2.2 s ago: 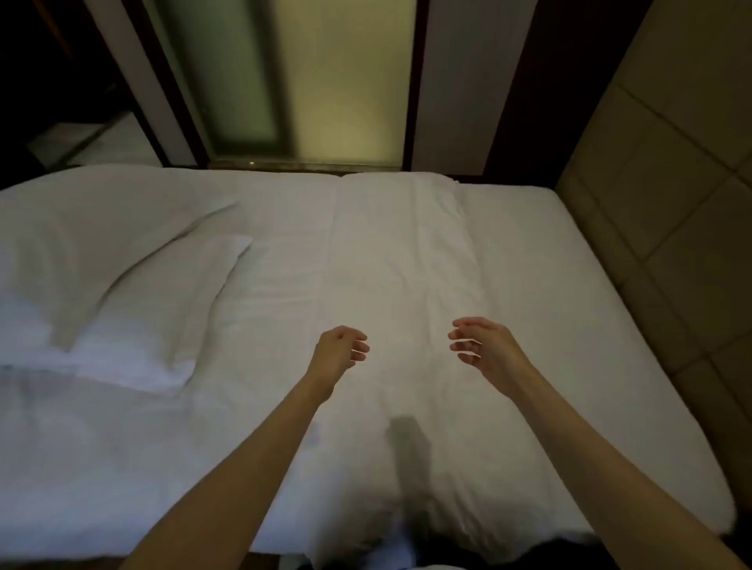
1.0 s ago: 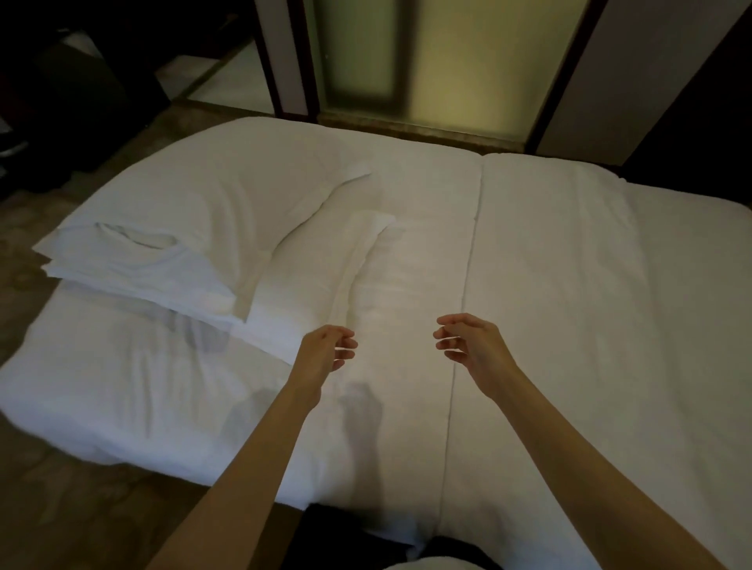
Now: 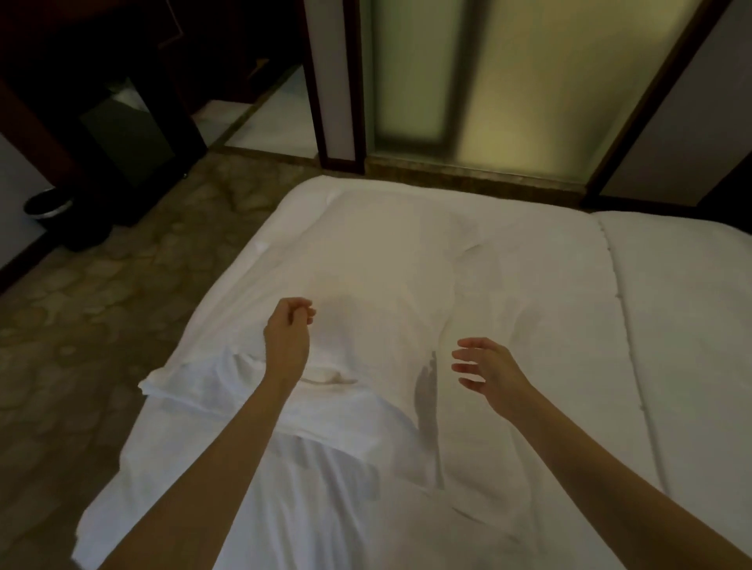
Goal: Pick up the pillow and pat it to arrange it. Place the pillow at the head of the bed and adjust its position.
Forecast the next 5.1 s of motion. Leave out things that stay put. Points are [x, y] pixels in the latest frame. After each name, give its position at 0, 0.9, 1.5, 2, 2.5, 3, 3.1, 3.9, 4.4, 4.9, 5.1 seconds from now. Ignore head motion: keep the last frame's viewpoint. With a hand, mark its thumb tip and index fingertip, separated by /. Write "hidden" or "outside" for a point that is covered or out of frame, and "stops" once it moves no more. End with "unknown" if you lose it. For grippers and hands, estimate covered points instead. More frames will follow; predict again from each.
plump white pillow: [358, 306] [355, 300] [405, 303] [494, 308] [565, 370] [565, 370] [565, 370] [572, 380] [652, 495] outside outside
left hand: [299, 312]/[312, 307] [286, 274]/[278, 285] [365, 257]/[354, 271] [522, 319]/[522, 306] [669, 449]/[674, 438] [586, 380]/[560, 365] [574, 365]/[537, 350] [568, 349]/[521, 361] [629, 438]/[586, 444] outside outside
right hand: [456, 356]/[455, 345] [374, 305]/[401, 262] [457, 318]/[476, 285] [638, 361]/[631, 341] outside outside/[743, 426] [728, 414]/[727, 411] [660, 390]/[659, 407] outside outside outside

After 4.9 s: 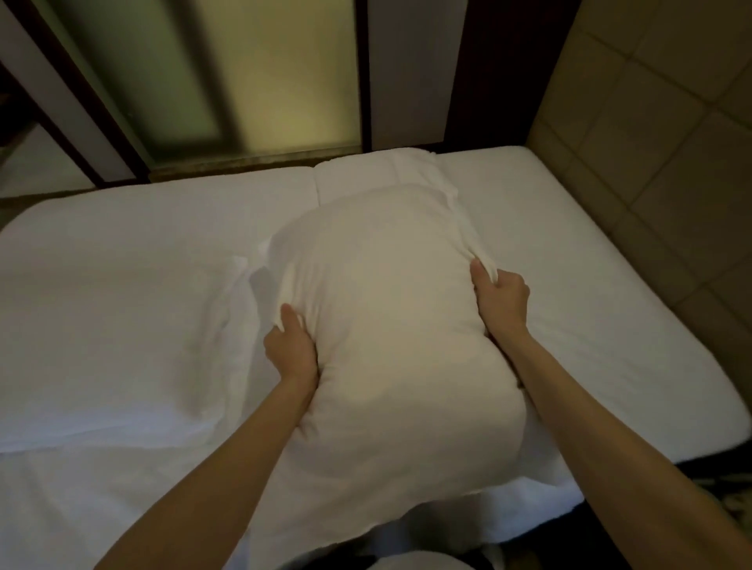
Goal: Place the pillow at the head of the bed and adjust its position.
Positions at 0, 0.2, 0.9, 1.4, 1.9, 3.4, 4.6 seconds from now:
plump white pillow: [399, 343] [471, 328] [556, 269] [580, 192] [579, 124] [541, 178] [558, 167]
left hand: [282, 306]/[287, 317] [373, 299]/[377, 309] [475, 232]/[482, 250] [513, 139]/[517, 158] [531, 84]/[544, 87] [520, 149]/[524, 153] [557, 120]/[562, 127]
right hand: [475, 261]/[489, 295] [585, 228]/[611, 267] [722, 126]/[718, 179] [725, 28]/[715, 80] outside/[667, 15] [630, 142]/[628, 141] [688, 125]/[679, 123]

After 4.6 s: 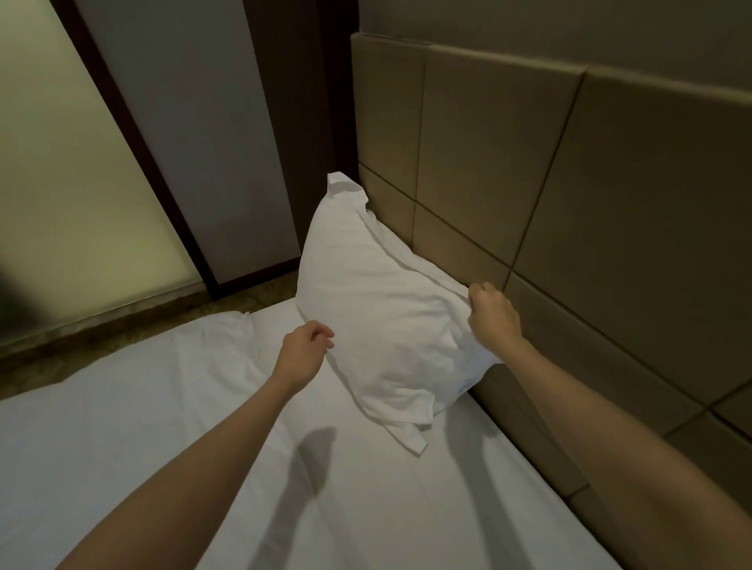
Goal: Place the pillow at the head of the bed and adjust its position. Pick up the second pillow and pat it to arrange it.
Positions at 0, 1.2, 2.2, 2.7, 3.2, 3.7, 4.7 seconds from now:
plump white pillow: [390, 315] [372, 323] stops
left hand: [317, 334]/[331, 337] outside unknown
right hand: [486, 309]/[475, 306] outside unknown

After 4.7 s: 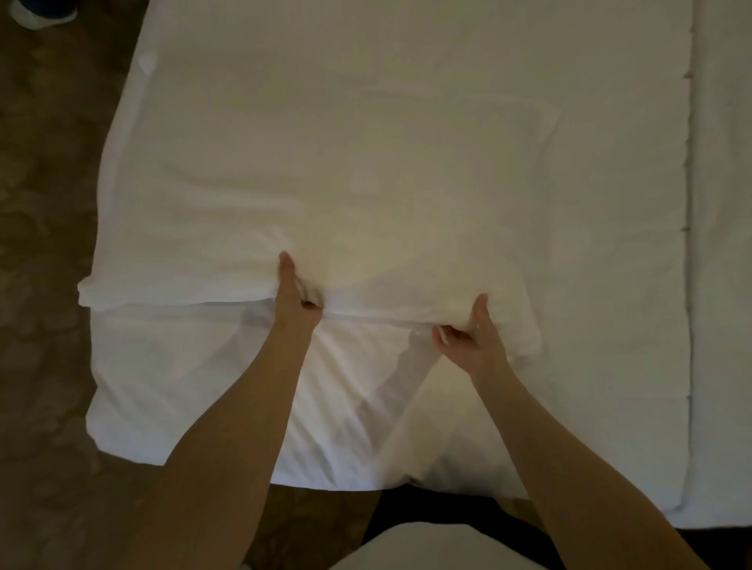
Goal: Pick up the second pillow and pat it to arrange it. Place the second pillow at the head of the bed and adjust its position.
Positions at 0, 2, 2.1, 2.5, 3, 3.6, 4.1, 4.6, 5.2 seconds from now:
flatter white pillow: [323, 206] outside outside outside outside outside outside outside outside
right hand: [473, 290]/[447, 301] outside unknown

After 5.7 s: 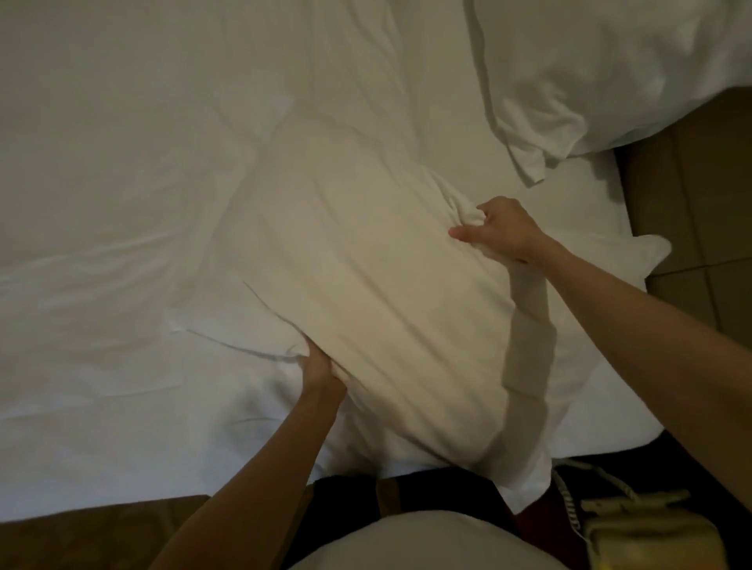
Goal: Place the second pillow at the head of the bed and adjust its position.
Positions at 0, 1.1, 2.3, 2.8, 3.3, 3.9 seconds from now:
flatter white pillow: [405, 300] [722, 310] outside outside outside outside
left hand: [316, 328]/[330, 327] [564, 229]/[561, 224] [610, 227]/[613, 232] outside outside outside
right hand: [448, 234]/[483, 241] outside outside outside outside outside

